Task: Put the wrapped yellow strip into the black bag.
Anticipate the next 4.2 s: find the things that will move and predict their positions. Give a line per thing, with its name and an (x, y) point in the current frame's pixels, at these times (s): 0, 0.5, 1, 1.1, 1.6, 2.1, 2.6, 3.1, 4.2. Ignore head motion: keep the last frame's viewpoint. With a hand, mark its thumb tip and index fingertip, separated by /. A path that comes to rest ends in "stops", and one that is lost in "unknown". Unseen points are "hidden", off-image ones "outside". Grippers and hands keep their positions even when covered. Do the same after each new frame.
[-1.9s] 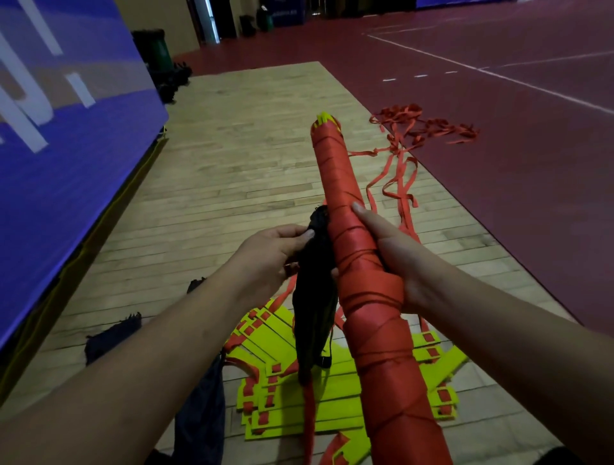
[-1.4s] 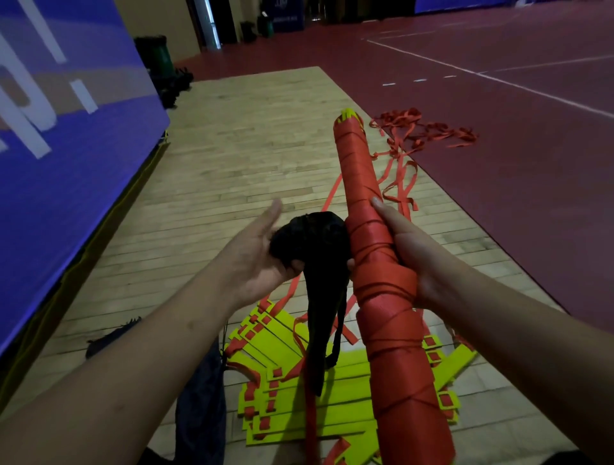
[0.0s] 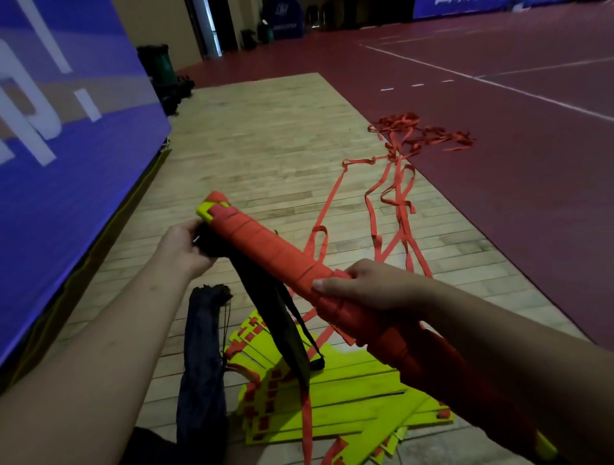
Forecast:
red-wrapped bundle of yellow strips: (360, 314) (348, 331) (338, 309) (345, 313) (339, 277) (289, 251) hidden hidden hidden
black drawstring bag: (267, 297) (252, 319) (290, 258) (310, 282) (307, 296) (321, 311) (311, 304) (290, 336) (184, 357)
left hand: (211, 222)/(219, 220) (251, 242)/(261, 240) (301, 247)/(307, 264) (332, 259)/(334, 277) (329, 262)/(333, 269) (268, 236)/(272, 239) (245, 225)/(251, 227) (233, 233)/(240, 229) (181, 365)/(171, 351)
right hand: (312, 282)/(331, 302) (303, 308)/(334, 321) (311, 267)/(310, 293) (320, 273)/(315, 282) (349, 286)/(341, 302) (355, 250)/(358, 268) (346, 223)/(347, 233) (279, 332)/(273, 276) (170, 299)/(189, 293)

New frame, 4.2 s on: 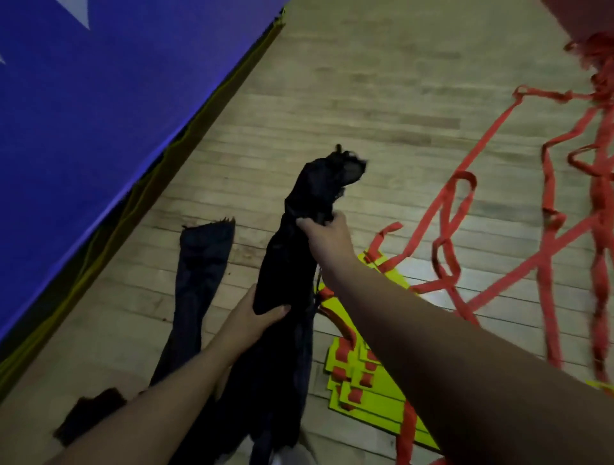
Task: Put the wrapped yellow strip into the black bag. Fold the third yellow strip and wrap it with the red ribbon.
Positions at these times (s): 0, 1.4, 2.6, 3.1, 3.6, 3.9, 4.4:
black drawstring bag: (288, 288) (282, 314) stops
yellow strip with loose red ribbon: outside outside outside outside outside (568, 421) outside
stack of yellow ladder slats with red straps: (389, 383) (432, 407) (555, 335) outside hidden hidden outside
left hand: (292, 306)/(280, 281) (432, 389)/(433, 359) outside/(597, 268) unknown
right hand: (298, 217)/(317, 214) (496, 404)/(497, 415) outside outside outside/(579, 425) (605, 411)/(554, 440) outside

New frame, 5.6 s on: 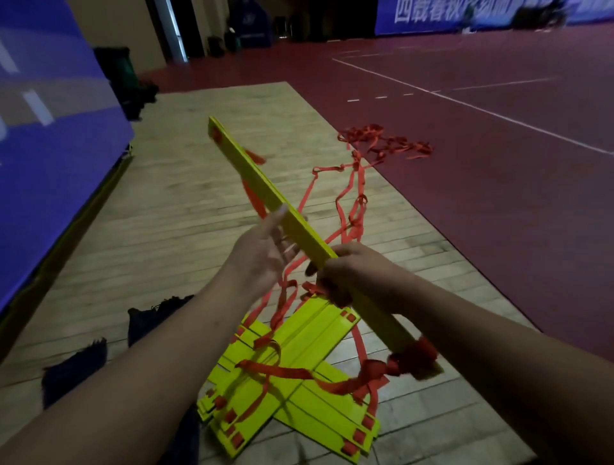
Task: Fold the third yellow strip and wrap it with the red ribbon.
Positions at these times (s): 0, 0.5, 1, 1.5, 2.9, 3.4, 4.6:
yellow strip with loose red ribbon: (312, 243) (306, 246) (329, 288) (362, 264) (383, 316) (373, 312) (389, 312)
left hand: (292, 210)/(297, 215) (296, 215)/(302, 213) (217, 171)/(214, 177) (310, 250)/(319, 273) (301, 295)/(305, 284) (279, 304)/(268, 302) (282, 275)/(283, 281)
right hand: (321, 275)/(312, 280) (309, 282)/(312, 272) (324, 321)/(323, 322) (333, 218)/(337, 220) (324, 303)/(321, 308) (339, 319)/(362, 329) (340, 295)/(349, 304)

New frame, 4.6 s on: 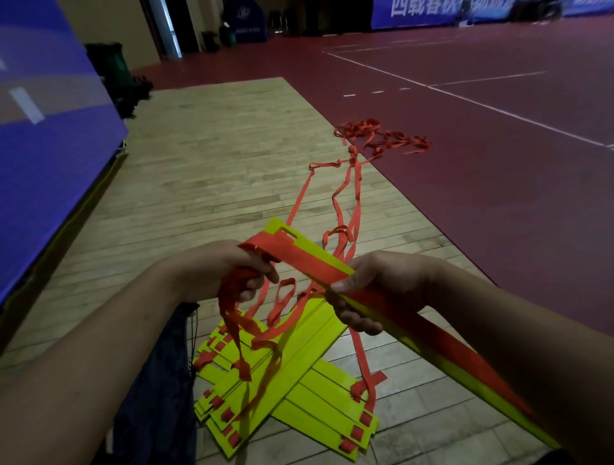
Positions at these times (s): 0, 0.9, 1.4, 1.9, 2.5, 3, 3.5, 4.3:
yellow strip with loose red ribbon: (384, 312) (372, 327) (372, 333) (370, 324) (355, 323) (364, 313) (350, 321) (343, 293)
left hand: (275, 273)/(277, 279) (245, 226)/(247, 232) (261, 234)/(261, 235) (300, 251)/(295, 262) (288, 218)/(275, 238) (309, 231)/(299, 255) (281, 210)/(288, 232) (279, 217)/(287, 236)
right hand: (334, 293)/(344, 302) (311, 243)/(309, 317) (306, 289)/(307, 302) (303, 279)/(311, 287) (300, 270)/(286, 281) (302, 268)/(303, 273) (282, 272)/(275, 273) (281, 268)/(287, 253)

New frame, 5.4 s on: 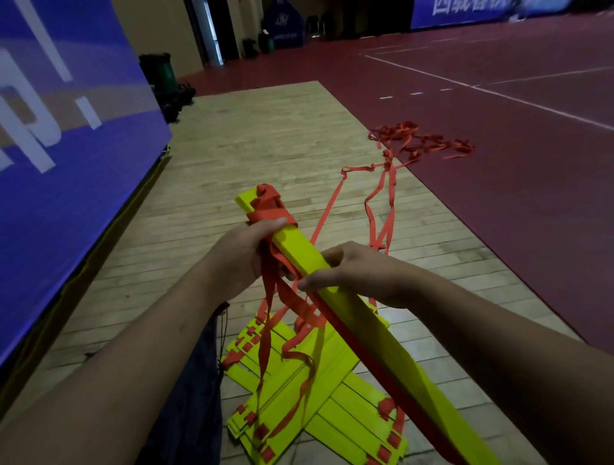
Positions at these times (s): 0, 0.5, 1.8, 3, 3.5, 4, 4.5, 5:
yellow strip with loose red ribbon: (355, 321) (398, 286) (369, 307) (438, 291) (399, 278) (382, 316) (371, 299) (355, 302)
left hand: (291, 220)/(299, 234) (297, 247)/(293, 260) (279, 204)/(303, 243) (249, 258)/(266, 254) (258, 348)/(265, 316) (324, 224)/(334, 233) (329, 230)/(329, 258) (301, 220)/(313, 232)
right hand: (298, 283)/(300, 283) (339, 255)/(343, 246) (318, 255)/(311, 279) (414, 189)/(401, 211) (375, 201)/(353, 221) (321, 253)/(320, 273) (324, 262)/(326, 269) (319, 286)/(314, 282)

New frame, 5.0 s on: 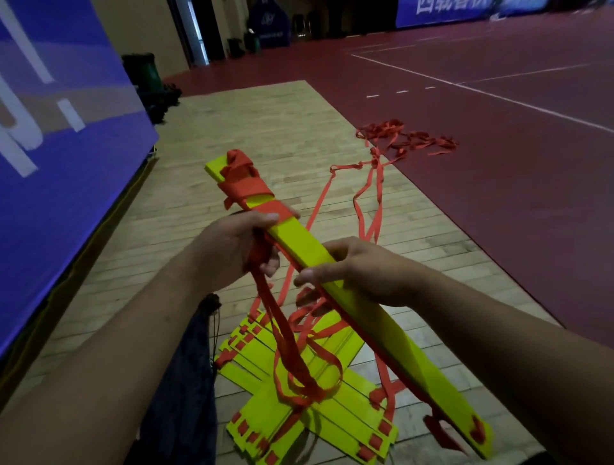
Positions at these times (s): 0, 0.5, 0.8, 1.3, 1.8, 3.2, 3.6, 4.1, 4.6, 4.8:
yellow strip with loose red ribbon: (341, 292) (338, 291) (331, 289) (346, 284) (336, 293) (330, 282) (346, 283) (347, 283) (332, 276) (350, 287)
left hand: (286, 215)/(299, 227) (289, 219)/(288, 242) (270, 197)/(273, 225) (273, 207)/(275, 230) (266, 202)/(291, 218) (285, 211)/(295, 231) (300, 230)/(304, 263) (288, 222)/(296, 233) (286, 227)/(303, 224) (297, 256)/(302, 267)
right hand: (306, 279)/(301, 275) (303, 276)/(316, 263) (306, 257)/(297, 276) (315, 255)/(311, 269) (302, 269)/(301, 276) (295, 266)/(310, 247) (315, 279)/(320, 263) (308, 259)/(311, 258) (294, 261)/(313, 268) (314, 280)/(319, 266)

